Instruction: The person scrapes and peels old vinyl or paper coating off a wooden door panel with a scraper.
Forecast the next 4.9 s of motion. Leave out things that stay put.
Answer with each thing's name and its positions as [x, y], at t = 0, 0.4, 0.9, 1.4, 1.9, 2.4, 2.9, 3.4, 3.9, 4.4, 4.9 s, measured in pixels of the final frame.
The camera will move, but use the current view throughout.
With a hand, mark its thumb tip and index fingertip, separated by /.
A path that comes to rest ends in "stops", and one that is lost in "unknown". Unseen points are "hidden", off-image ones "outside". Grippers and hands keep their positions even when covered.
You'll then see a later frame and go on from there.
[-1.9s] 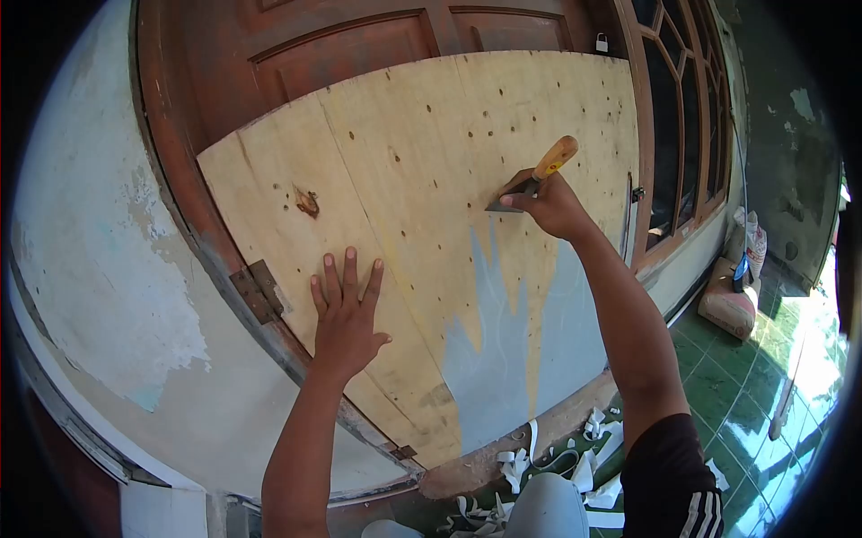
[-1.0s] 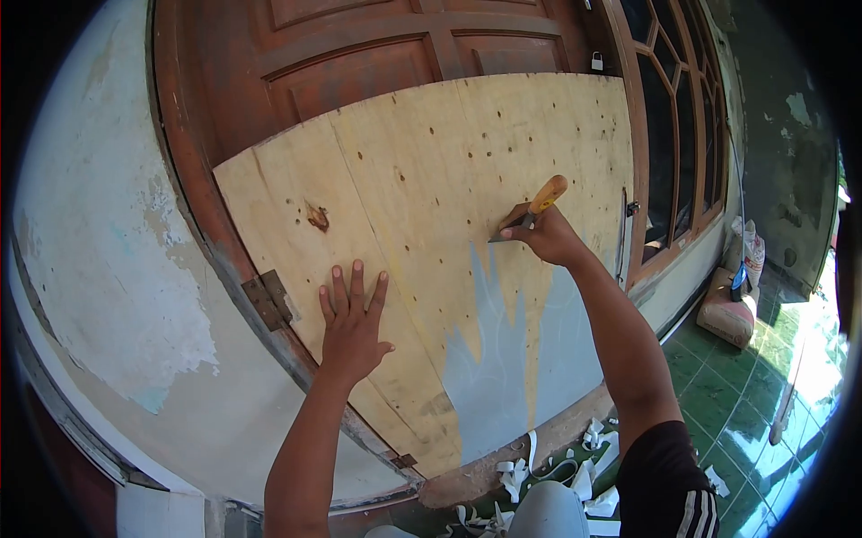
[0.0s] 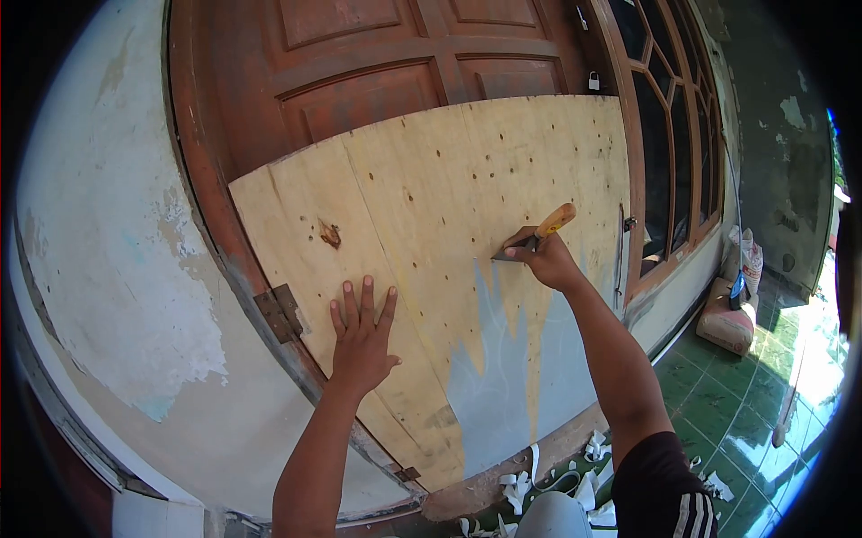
metal scraper with wooden handle: [533, 237] [529, 235] [510, 228] [510, 230] [509, 223] [545, 204] stops
long white vinyl strip: hidden hidden hidden hidden hidden hidden [481, 284] [495, 317] [492, 265] [498, 282] [495, 318]
right hand: [507, 254]/[509, 250] [506, 252]/[507, 249] [484, 247]/[483, 244] [488, 251]/[486, 248] [490, 248]/[492, 243] [513, 210]/[513, 209] stops

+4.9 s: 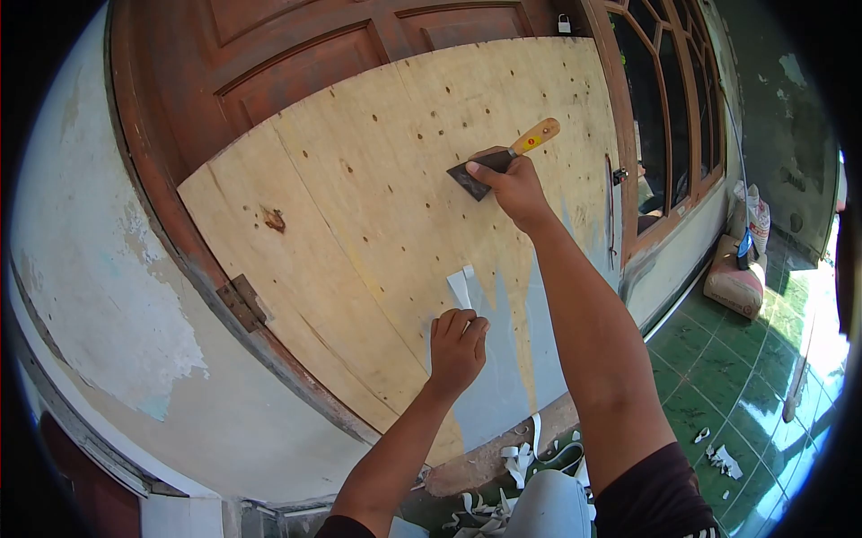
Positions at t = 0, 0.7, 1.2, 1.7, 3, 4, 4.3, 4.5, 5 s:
metal scraper with wooden handle: [505, 156] [506, 155] [505, 155] [505, 156] [507, 156] [464, 283] [464, 284] [463, 285] [456, 295]
long white vinyl strip: [462, 289] [464, 280] [471, 306] [485, 351] outside [460, 502] [464, 493] [470, 497] [460, 503]
left hand: [483, 326]/[484, 323] [469, 258]/[474, 284] [484, 310]/[494, 323] [503, 378]/[513, 388] outside [466, 525]/[461, 517] [470, 510]/[463, 488] [482, 514]/[474, 498] [469, 523]/[466, 524]
right hand: [469, 166]/[472, 165] [469, 166]/[471, 164] [470, 166]/[471, 162] [470, 167]/[470, 162] [471, 167]/[473, 162] [440, 304]/[439, 296] [441, 307]/[440, 301] [439, 309]/[438, 303] [433, 316]/[433, 307]

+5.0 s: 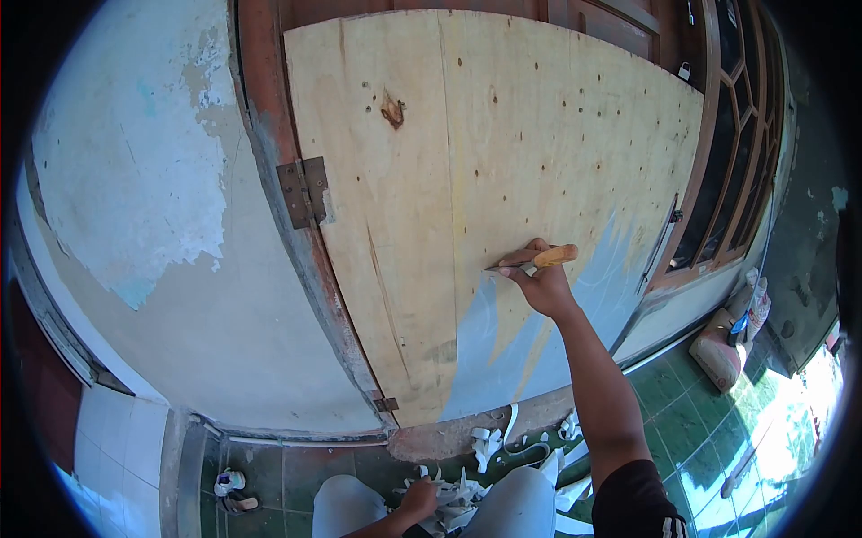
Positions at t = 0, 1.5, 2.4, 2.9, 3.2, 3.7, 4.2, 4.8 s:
metal scraper with wooden handle: [531, 262] [538, 255] [564, 224] [564, 226] [565, 223] [559, 231] [540, 272] [537, 281]
curled white vinyl strip: hidden [482, 286] [487, 284] [489, 332] [490, 314] [470, 338] [473, 340] [482, 324]
left hand: [434, 496]/[430, 496] [473, 307]/[478, 308] [492, 281]/[494, 288] [495, 363]/[498, 369] [489, 303]/[488, 316] [473, 355]/[476, 366] [480, 364]/[474, 375] [489, 332]/[488, 341]
right hand: [501, 276]/[503, 267] [500, 268]/[503, 260] [530, 229]/[536, 226] [530, 230]/[538, 225] [530, 229]/[536, 223] [526, 240]/[533, 233] [509, 287]/[512, 282] [509, 290]/[512, 284]

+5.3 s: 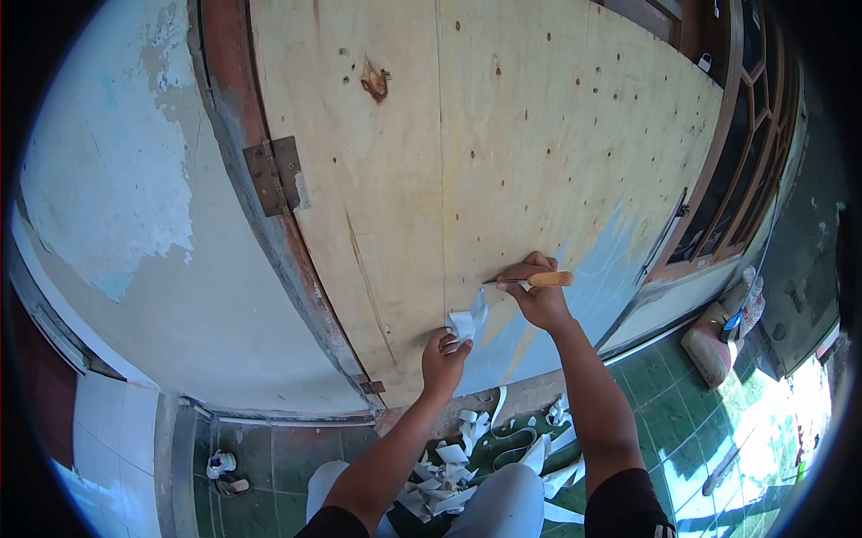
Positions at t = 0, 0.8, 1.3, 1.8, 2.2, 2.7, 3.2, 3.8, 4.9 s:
metal scraper with wooden handle: [528, 280] [504, 300] [549, 296] [590, 357] [583, 427] [638, 192] [657, 22] [697, 49] [651, 30]
curled white vinyl strip: [462, 325] [454, 272] [480, 258] [461, 258] [453, 279] [427, 277] [445, 278] [453, 280] [502, 525]
left hand: [467, 346]/[454, 335] [483, 308]/[476, 323] [472, 291]/[482, 304] [485, 292]/[482, 325] [478, 333]/[481, 349] [500, 469]/[487, 464] [491, 309]/[463, 330] [481, 315]/[474, 340] outside
right hand: [498, 290]/[501, 283] [493, 293]/[487, 284] [521, 296]/[520, 286] [559, 357]/[559, 351] [551, 431]/[552, 427] [606, 179]/[589, 160] [623, 4]/[632, 7] [654, 40]/[657, 25] outside

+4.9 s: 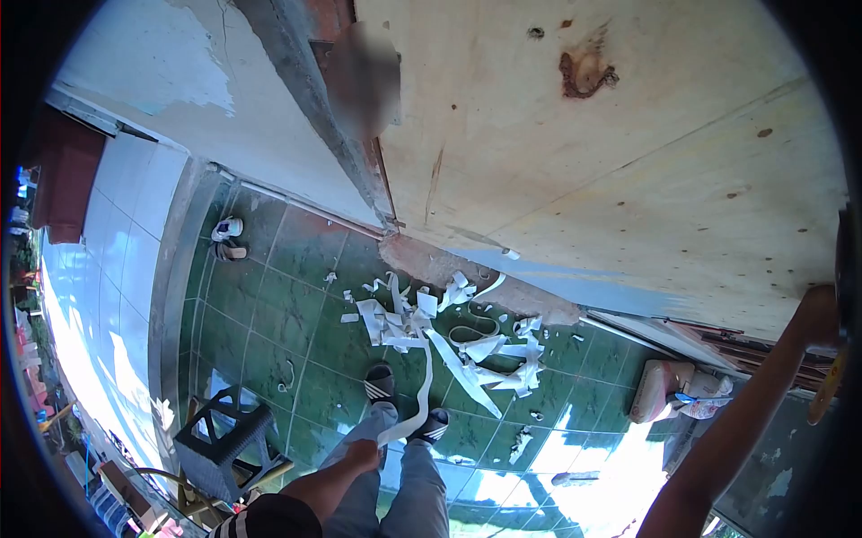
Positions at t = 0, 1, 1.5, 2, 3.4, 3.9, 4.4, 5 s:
metal scraper with wooden handle: hidden [831, 302] [818, 274] [819, 283] [654, 313] [650, 311] [642, 308] [649, 307]
narrow white vinyl strip: [510, 254] [529, 263] [453, 305] [414, 408] [473, 365] [471, 361] [468, 363] hidden
left hand: [384, 449]/[375, 450] [517, 255]/[511, 265] [438, 352]/[433, 360] [417, 440]/[412, 434] [465, 370]/[458, 364] [459, 374]/[456, 369] [456, 375]/[455, 361] [579, 287]/[570, 287]

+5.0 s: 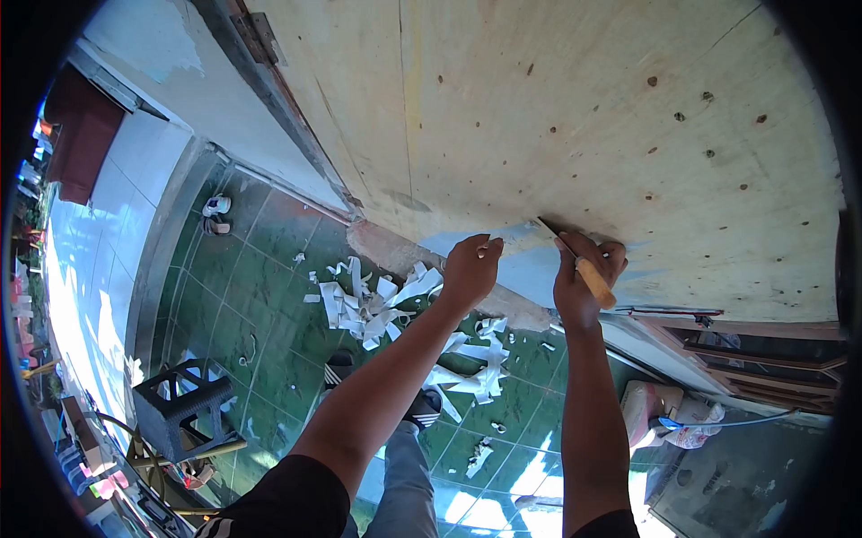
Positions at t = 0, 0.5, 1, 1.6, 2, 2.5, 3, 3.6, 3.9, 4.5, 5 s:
metal scraper with wooden handle: [578, 260] [581, 289] [555, 375] [486, 427] [470, 451] [454, 463] [452, 464] [443, 465] [441, 468] [576, 402] [615, 289]
short white vinyl strip: hidden [524, 226] [521, 235] [484, 261] [407, 369] hidden hidden hidden hidden hidden hidden
wide white vinyl strip: hidden hidden hidden hidden [493, 245] [492, 247] [464, 268] [447, 280] [441, 287] [436, 290] [429, 295]
left hand: [497, 240]/[492, 246] [542, 226]/[525, 246] [521, 236]/[519, 238] [458, 293]/[458, 295] [411, 369]/[404, 367] [486, 259]/[475, 271] [445, 301]/[438, 312] [422, 329]/[415, 341] [416, 345]/[409, 356] [404, 357]/[399, 367] [400, 374]/[395, 375]
right hand: [561, 243]/[563, 239] [567, 272]/[569, 264] [536, 357]/[539, 353] [468, 418]/[471, 418] [455, 446]/[458, 447] [440, 458]/[442, 458] [436, 460]/[440, 460] [426, 462]/[430, 462] [423, 464]/[427, 464] [568, 370]/[572, 356] [616, 252]/[597, 244]

